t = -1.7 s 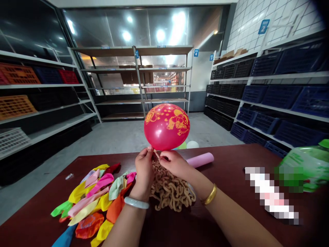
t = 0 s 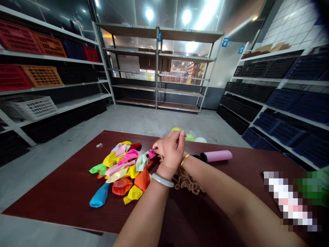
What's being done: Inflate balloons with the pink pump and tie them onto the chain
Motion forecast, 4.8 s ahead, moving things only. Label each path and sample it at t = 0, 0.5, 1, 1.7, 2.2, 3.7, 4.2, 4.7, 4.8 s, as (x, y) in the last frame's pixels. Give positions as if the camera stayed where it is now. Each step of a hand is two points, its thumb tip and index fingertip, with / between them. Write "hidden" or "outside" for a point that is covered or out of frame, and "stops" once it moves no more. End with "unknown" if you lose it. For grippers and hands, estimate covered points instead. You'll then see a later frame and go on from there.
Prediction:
pink balloon: hidden (186, 133) (205, 142) (183, 139) (168, 133) (174, 130) (173, 129) stops
pink hand pump with black nozzle: (212, 156) (212, 156) (212, 156) (209, 155) (210, 144) (197, 154) stops
left hand: (185, 132)/(186, 139) (182, 130)/(175, 129) (196, 142)/(189, 137) (184, 137)/(187, 135) (168, 131)/(171, 130) (182, 130)/(181, 131) (180, 128)/(181, 129) (181, 130)/(182, 130) (177, 128)/(181, 132)

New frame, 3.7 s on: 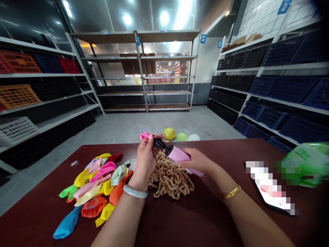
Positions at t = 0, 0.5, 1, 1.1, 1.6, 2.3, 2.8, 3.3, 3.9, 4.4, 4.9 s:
pink balloon: (144, 137) (142, 135) (143, 135) (142, 135) (142, 137) (118, 142) (102, 140) (115, 140) (123, 132) (110, 133) (113, 135)
pink hand pump with black nozzle: (178, 156) (177, 156) (175, 154) (175, 154) (173, 156) (165, 156) (173, 155) (170, 155) (170, 153) (170, 155) (176, 156)
left hand: (152, 135)/(154, 136) (150, 134)/(152, 134) (151, 136)/(154, 135) (146, 135)/(153, 137) (150, 135)/(155, 138) (124, 134)/(127, 138) (121, 135)/(122, 137) (139, 134)/(139, 141) (142, 132)/(143, 138) (131, 133)/(131, 139) (138, 135)/(136, 141)
right hand: (178, 165)/(177, 156) (178, 165)/(176, 157) (175, 163)/(175, 152) (175, 164)/(174, 153) (174, 166)/(173, 156) (174, 168)/(169, 148) (185, 165)/(178, 149) (179, 165)/(173, 148) (177, 163)/(172, 147) (180, 164)/(173, 149) (187, 163)/(178, 150)

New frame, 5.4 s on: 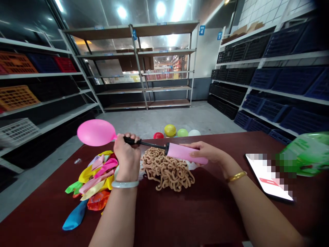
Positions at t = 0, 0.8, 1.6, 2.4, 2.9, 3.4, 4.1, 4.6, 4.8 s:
pink balloon: (97, 132) (94, 137) (87, 132) (101, 133) (118, 134) (85, 139) (99, 123) (112, 128) (113, 123)
left hand: (126, 133)/(124, 137) (126, 134)/(123, 138) (127, 132)/(125, 137) (139, 134)/(136, 137) (155, 135)/(152, 140) (124, 132)/(124, 137) (136, 133)/(135, 137) (151, 136)/(151, 140) (152, 136)/(152, 140)
right hand: (189, 156)/(179, 146) (189, 154)/(182, 143) (187, 150)/(188, 157) (177, 163)/(180, 154) (173, 160)/(180, 152) (177, 160)/(182, 150) (173, 161)/(178, 151) stops

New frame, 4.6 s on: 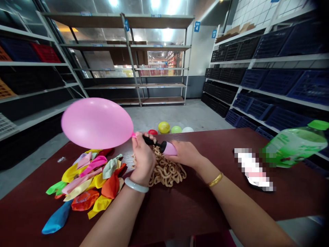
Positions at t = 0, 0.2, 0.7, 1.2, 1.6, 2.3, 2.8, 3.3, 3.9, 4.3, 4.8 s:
pink balloon: (97, 123) (99, 117) (73, 120) (75, 115) (93, 133) (80, 130) (111, 125) (71, 135) (105, 138) (117, 112) (114, 107)
pink hand pump with black nozzle: (170, 149) (168, 149) (174, 148) (175, 148) (182, 149) (184, 147) (182, 150) (171, 152) (168, 152) (171, 151) (181, 150)
left hand: (141, 131)/(142, 136) (143, 131)/(142, 136) (125, 131)/(125, 134) (129, 129)/(128, 133) (136, 131)/(136, 135) (122, 131)/(121, 133) (144, 132)/(144, 135) (126, 131)/(127, 135) (149, 135)/(151, 139) (142, 134)/(145, 136) (140, 131)/(141, 135)
right hand: (165, 157)/(170, 147) (164, 157)/(168, 146) (170, 156)/(177, 149) (167, 157)/(173, 148) (171, 157)/(177, 147) (174, 156)/(178, 148) (167, 158)/(173, 149) (170, 160)/(173, 152) (167, 159)/(170, 151) (168, 158)/(169, 149) (177, 157)/(181, 153)

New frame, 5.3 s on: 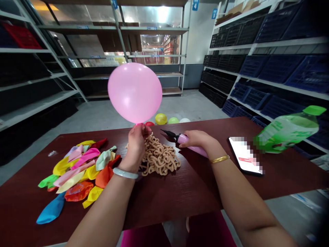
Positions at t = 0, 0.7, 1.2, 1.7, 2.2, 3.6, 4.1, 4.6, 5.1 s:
pink balloon: (135, 93) (140, 96) (143, 101) (145, 107) (169, 111) (172, 111) (163, 100) (172, 98) (174, 100)
pink hand pump with black nozzle: (186, 141) (210, 144) stops
short tan cord piece: hidden (174, 150) (176, 139) (177, 127) (168, 126) (164, 136) (158, 133) hidden hidden
left hand: (144, 126)/(144, 130) (152, 127)/(151, 132) (153, 127)/(152, 133) (161, 130)/(160, 135) (173, 137)/(168, 144) (163, 131)/(162, 139) (151, 126)/(151, 134) (151, 123)/(146, 135) (157, 127)/(153, 137)
right hand: (180, 147)/(185, 140) (172, 156)/(174, 152) (179, 130)/(180, 131) (182, 118)/(185, 120) (176, 124)/(178, 125) (174, 143)/(175, 146) (168, 139)/(170, 139) (172, 127)/(173, 129) unknown

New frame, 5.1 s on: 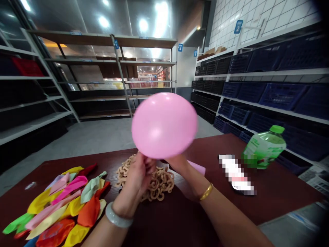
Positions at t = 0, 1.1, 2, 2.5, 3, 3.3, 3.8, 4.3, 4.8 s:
pink balloon: (164, 126) (160, 131) (131, 125) (162, 123) (167, 129) (165, 132) (171, 133) (165, 137) (166, 136)
short tan cord piece: hidden (153, 151) (148, 155) (154, 152) (139, 147) (147, 151) (157, 149) (162, 156) (165, 156)
left hand: (150, 150)/(145, 161) (153, 152)/(158, 156) (149, 149)/(149, 150) (149, 148)/(149, 151) (147, 149)/(149, 154) (149, 153)/(150, 149) (160, 162)/(165, 155) (160, 160)/(164, 154) (161, 162)/(167, 154)

